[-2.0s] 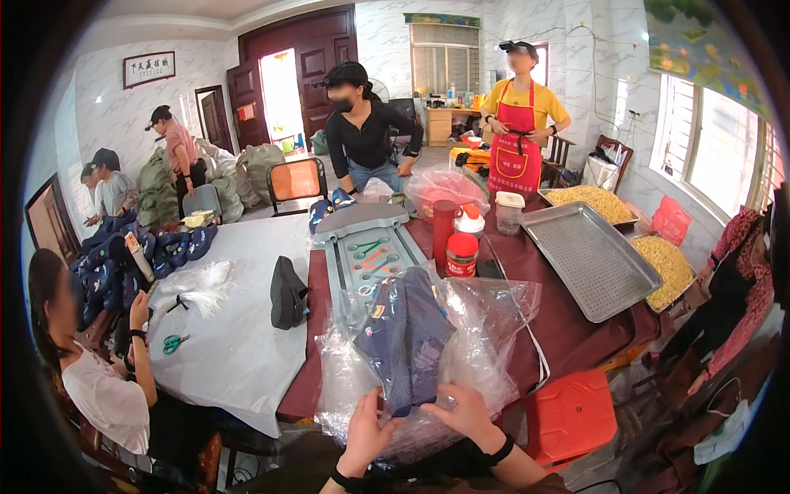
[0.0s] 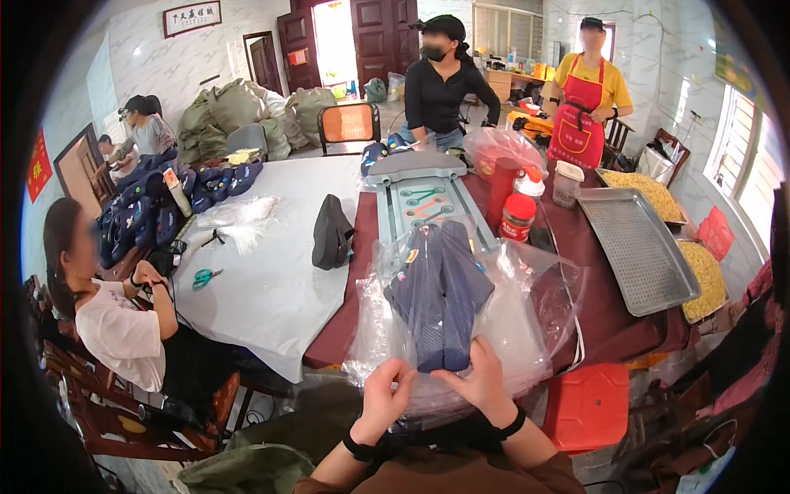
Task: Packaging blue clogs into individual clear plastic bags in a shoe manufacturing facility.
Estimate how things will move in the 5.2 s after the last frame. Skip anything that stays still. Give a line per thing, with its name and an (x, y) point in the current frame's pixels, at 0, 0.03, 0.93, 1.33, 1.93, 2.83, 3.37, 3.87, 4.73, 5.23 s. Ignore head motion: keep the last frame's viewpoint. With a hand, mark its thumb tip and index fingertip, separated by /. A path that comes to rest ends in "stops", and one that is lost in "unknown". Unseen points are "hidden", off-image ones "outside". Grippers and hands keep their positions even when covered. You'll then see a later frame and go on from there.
left hand: (414, 374)/(406, 378) (413, 374)/(405, 378) (439, 382)/(391, 329) (436, 379)/(388, 334) (437, 382)/(392, 339) (439, 382)/(397, 341) stops
right hand: (433, 375)/(463, 349) (432, 376)/(463, 351) (454, 379)/(464, 366) (462, 370)/(481, 346) (458, 370)/(489, 332) (446, 378)/(449, 367) (475, 356)/(509, 312) (460, 368)/(487, 325) (467, 363)/(475, 348) (479, 360)/(499, 331)

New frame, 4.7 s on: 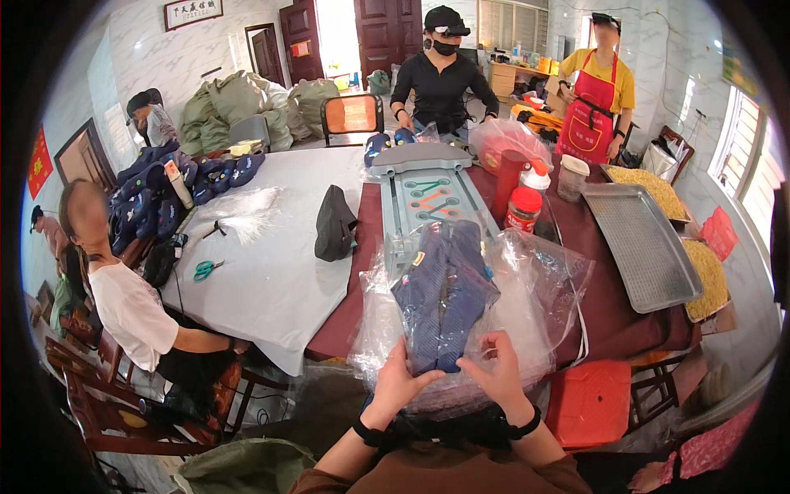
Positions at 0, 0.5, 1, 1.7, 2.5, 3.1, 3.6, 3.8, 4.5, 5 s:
pair of blue clogs in a clear plastic bag: (444, 296) (445, 295) (444, 295) (453, 303) (441, 279) (445, 283) stops
left hand: (444, 375)/(406, 336) (443, 375)/(404, 337) (443, 375)/(404, 333) (448, 386)/(412, 330) (444, 366)/(407, 318) (438, 369)/(406, 321) (432, 369)/(411, 327) (429, 376)/(408, 335) (447, 361)/(418, 351) (444, 361)/(416, 365)
right hand: (472, 357)/(480, 342) (484, 355)/(505, 325) (492, 353)/(499, 323) (458, 385)/(477, 324) (455, 360)/(470, 312) (453, 361)/(471, 317) stops

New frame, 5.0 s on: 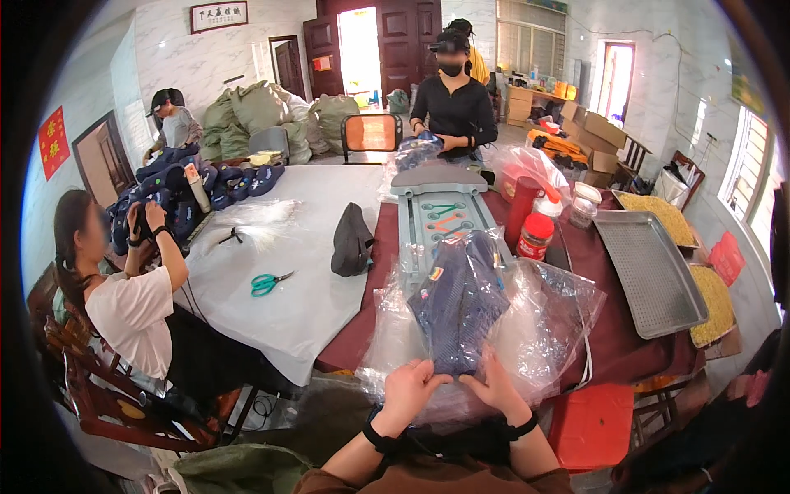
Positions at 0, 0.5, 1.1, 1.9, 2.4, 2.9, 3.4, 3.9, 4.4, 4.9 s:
pair of blue clogs in a clear plastic bag: (458, 303) (455, 306) (454, 305) (455, 298) (458, 289) (466, 261) (458, 298) (458, 301) (458, 287) (468, 286)
left hand: (451, 378)/(423, 381) (439, 381)/(421, 385) (447, 385)/(417, 365) (447, 379)/(422, 368) (447, 360)/(430, 337) (456, 327)/(437, 289) (450, 376)/(428, 363) (446, 382)/(412, 324) (449, 373)/(423, 323) (449, 369)/(419, 323)
right hand: (461, 378)/(480, 340) (460, 381)/(479, 344) (458, 379)/(481, 341) (459, 371)/(480, 330) (459, 360)/(484, 324) (477, 315)/(491, 293) (472, 366)/(485, 352) (467, 380)/(497, 331) (469, 365)/(475, 349) (470, 363)/(486, 347)

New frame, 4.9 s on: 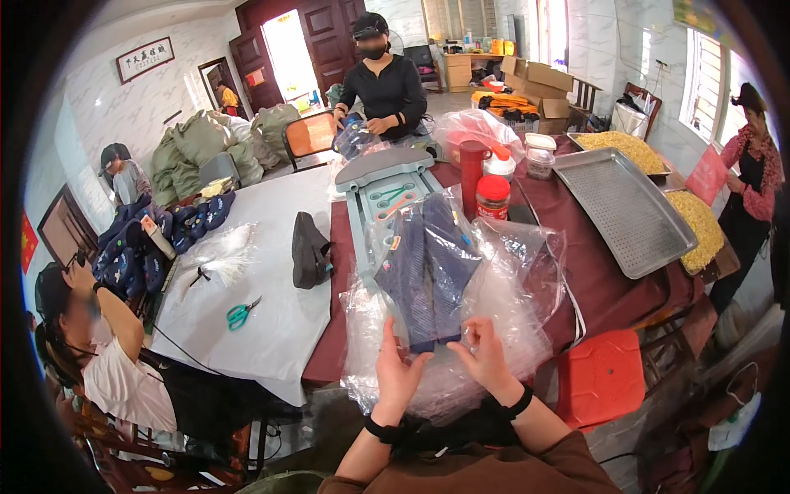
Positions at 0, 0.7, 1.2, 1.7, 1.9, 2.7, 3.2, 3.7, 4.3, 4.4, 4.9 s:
left hand: (432, 358)/(389, 319) (364, 337)/(356, 317) (430, 354)/(402, 323) (430, 353)/(404, 327) (431, 353)/(405, 328) (431, 352)/(393, 320) (415, 353)/(404, 341) (413, 355)/(402, 358) (433, 364)/(410, 357) stops
right hand: (450, 348)/(463, 328) (469, 334)/(475, 331) (458, 351)/(478, 318) (455, 356)/(468, 326) (456, 355)/(468, 330) (452, 353)/(471, 318) (448, 347)/(460, 316) (441, 350)/(456, 311) (445, 355)/(454, 325) (449, 356)/(456, 327) (443, 355)/(460, 334)

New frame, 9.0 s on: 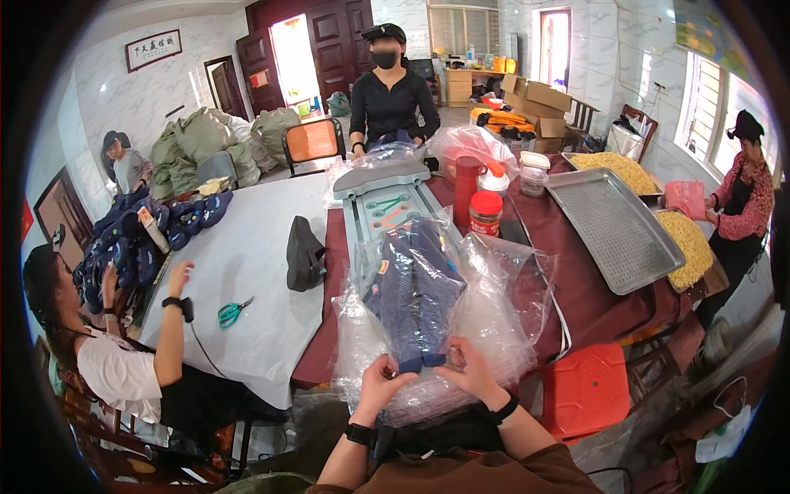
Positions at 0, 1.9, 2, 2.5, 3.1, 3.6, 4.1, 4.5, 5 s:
pair of blue clogs in a clear plastic bag: (415, 294) (418, 291) (411, 292) (407, 278) (411, 292) stops
left hand: (415, 374)/(393, 375) (430, 364)/(390, 323) (430, 367)/(390, 328) (424, 363)/(392, 334) (427, 368)/(391, 336) (427, 371)/(395, 340) stops

